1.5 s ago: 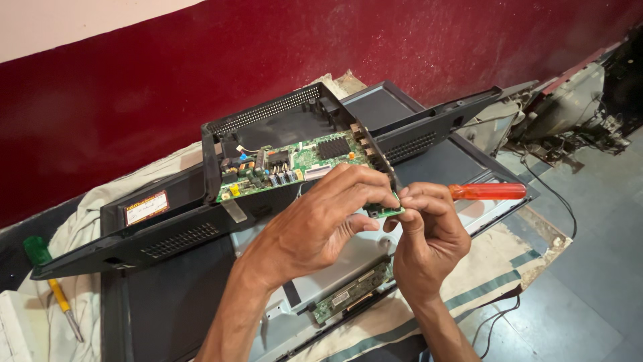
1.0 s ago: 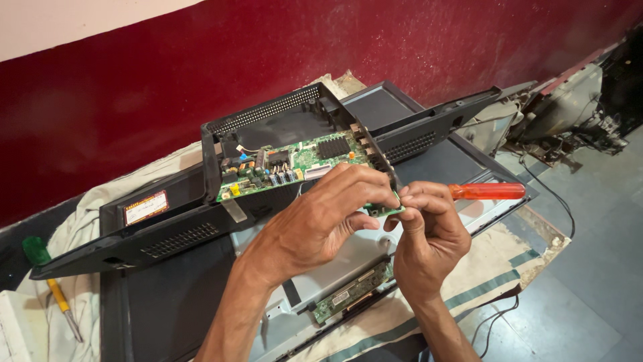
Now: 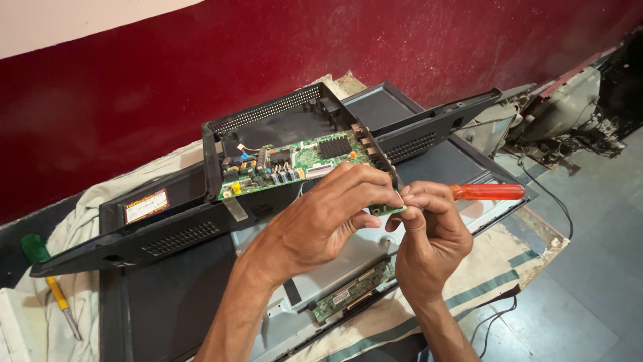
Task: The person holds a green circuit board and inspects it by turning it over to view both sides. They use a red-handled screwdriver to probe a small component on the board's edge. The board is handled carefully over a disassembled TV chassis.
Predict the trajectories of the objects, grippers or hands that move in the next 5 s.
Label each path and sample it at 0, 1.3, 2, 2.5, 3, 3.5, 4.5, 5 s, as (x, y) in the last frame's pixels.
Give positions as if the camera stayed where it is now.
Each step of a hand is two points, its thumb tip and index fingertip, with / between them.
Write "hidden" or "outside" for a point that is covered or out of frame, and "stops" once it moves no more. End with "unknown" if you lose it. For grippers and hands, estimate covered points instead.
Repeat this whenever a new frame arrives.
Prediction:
left hand: (379, 229)/(401, 201) (385, 229)/(398, 183) (383, 218)/(393, 189) (386, 220)/(405, 193) (384, 224)/(397, 190) (387, 243)/(398, 212) (389, 238)/(402, 210) (389, 236)/(402, 210)
right hand: (408, 204)/(408, 200) (428, 208)/(428, 198) (440, 227)/(437, 220) (436, 229)/(433, 222) (429, 234)/(429, 225) (425, 237)/(425, 230) (421, 241)/(421, 231) (420, 240)/(419, 231)

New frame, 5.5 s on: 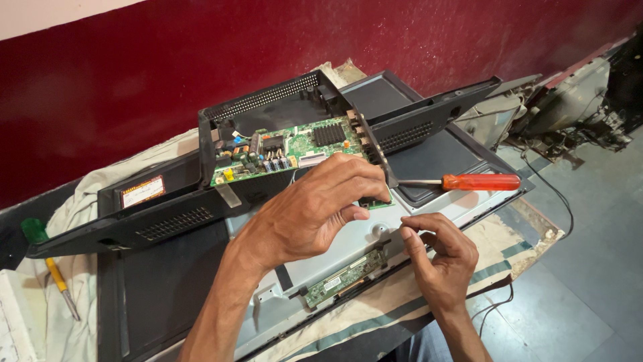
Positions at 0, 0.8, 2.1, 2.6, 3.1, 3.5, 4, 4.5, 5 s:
left hand: (372, 223)/(384, 197) (370, 224)/(381, 195) (370, 241)/(362, 219) (371, 238)/(364, 221) (370, 243)/(362, 225) (368, 248)/(359, 232) (369, 251)/(357, 231) (368, 245)/(357, 228) (375, 245)/(359, 227)
right hand: (405, 228)/(405, 219) (404, 228)/(404, 219) (410, 224)/(408, 215) (416, 222)/(413, 212) (413, 222)/(411, 213) (411, 229)/(410, 219) (420, 197)/(416, 188) (390, 169)/(390, 153) (392, 164)/(395, 152)

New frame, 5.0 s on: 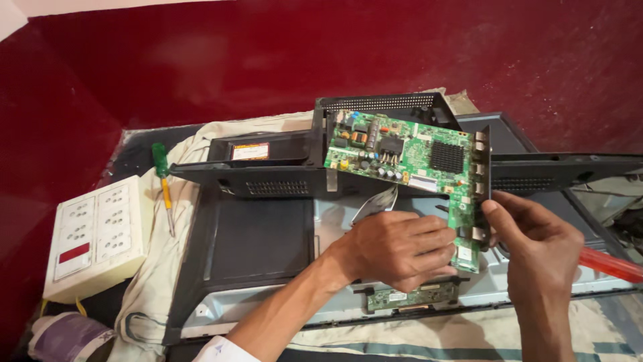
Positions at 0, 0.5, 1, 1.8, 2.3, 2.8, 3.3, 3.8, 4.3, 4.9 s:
green circuit board: (414, 158) (411, 161) (410, 163) (410, 160) (412, 161) (414, 161) (417, 163) (394, 154) (387, 154) (399, 153)
left hand: (451, 275)/(442, 253) (466, 252)/(466, 231) (476, 228)/(464, 211) (459, 255)/(453, 232) (460, 255)/(455, 232) (458, 254)/(456, 232) (465, 244)/(469, 222) (487, 210)/(507, 194) (486, 208)/(502, 197) (488, 213)/(503, 202)
right hand: (489, 206)/(495, 195) (508, 182)/(507, 175) (499, 200)/(502, 180) (490, 213)/(492, 194) (492, 213)/(494, 193) (491, 213)/(494, 192) (495, 209)/(496, 190) (503, 191)/(498, 177) stops

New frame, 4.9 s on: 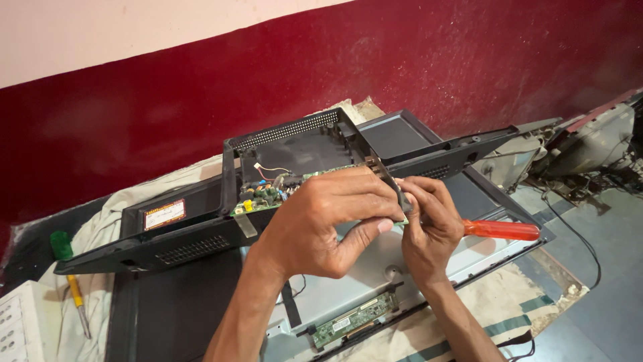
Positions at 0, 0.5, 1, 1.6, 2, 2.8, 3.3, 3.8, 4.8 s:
green circuit board: (298, 186) (383, 218) (378, 217) (375, 218) (346, 193) (281, 186) (401, 222) (401, 223) (363, 194)
left hand: (387, 229)/(395, 215) (384, 210)/(405, 211) (389, 209)/(420, 215) (393, 218)/(415, 223) (387, 209)/(407, 203) (376, 222)/(393, 216) (378, 216)/(382, 219) (382, 220)/(381, 221) (382, 221)/(389, 218)

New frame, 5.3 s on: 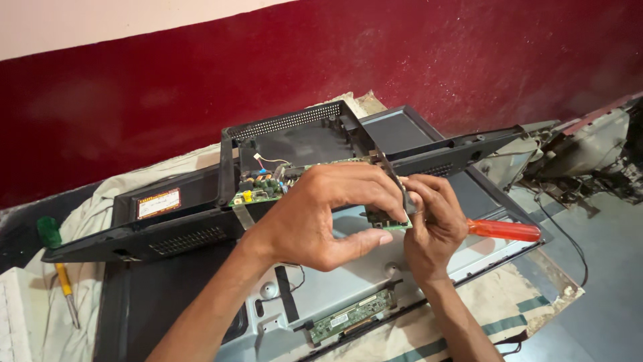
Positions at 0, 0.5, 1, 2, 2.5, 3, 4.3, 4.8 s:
green circuit board: (306, 173) (315, 170) (331, 178) (366, 195) (269, 157) (296, 201) (325, 184) (327, 179)
left hand: (377, 241)/(397, 221) (383, 245)/(395, 227) (390, 255)/(400, 233) (357, 225)/(384, 199) (186, 173)/(179, 138) (277, 229)/(271, 203) (353, 314)/(368, 298) (359, 309)/(364, 296)
right hand: (411, 191)/(407, 181) (411, 193)/(406, 183) (414, 201)/(410, 187) (410, 169)/(401, 160) (328, 89)/(309, 85) (381, 150)/(374, 153) (408, 216)/(401, 212) (404, 209)/(400, 209)

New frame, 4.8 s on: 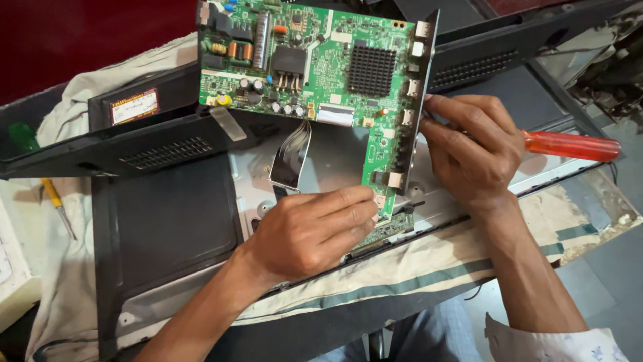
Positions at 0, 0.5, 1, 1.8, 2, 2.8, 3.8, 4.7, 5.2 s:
left hand: (359, 234)/(365, 220) (361, 229)/(366, 217) (364, 228)/(367, 218) (368, 237)/(365, 229) (371, 236)/(375, 223) (372, 241)/(378, 220) (372, 237)/(376, 224) (371, 220)/(366, 207) (373, 225)/(363, 210)

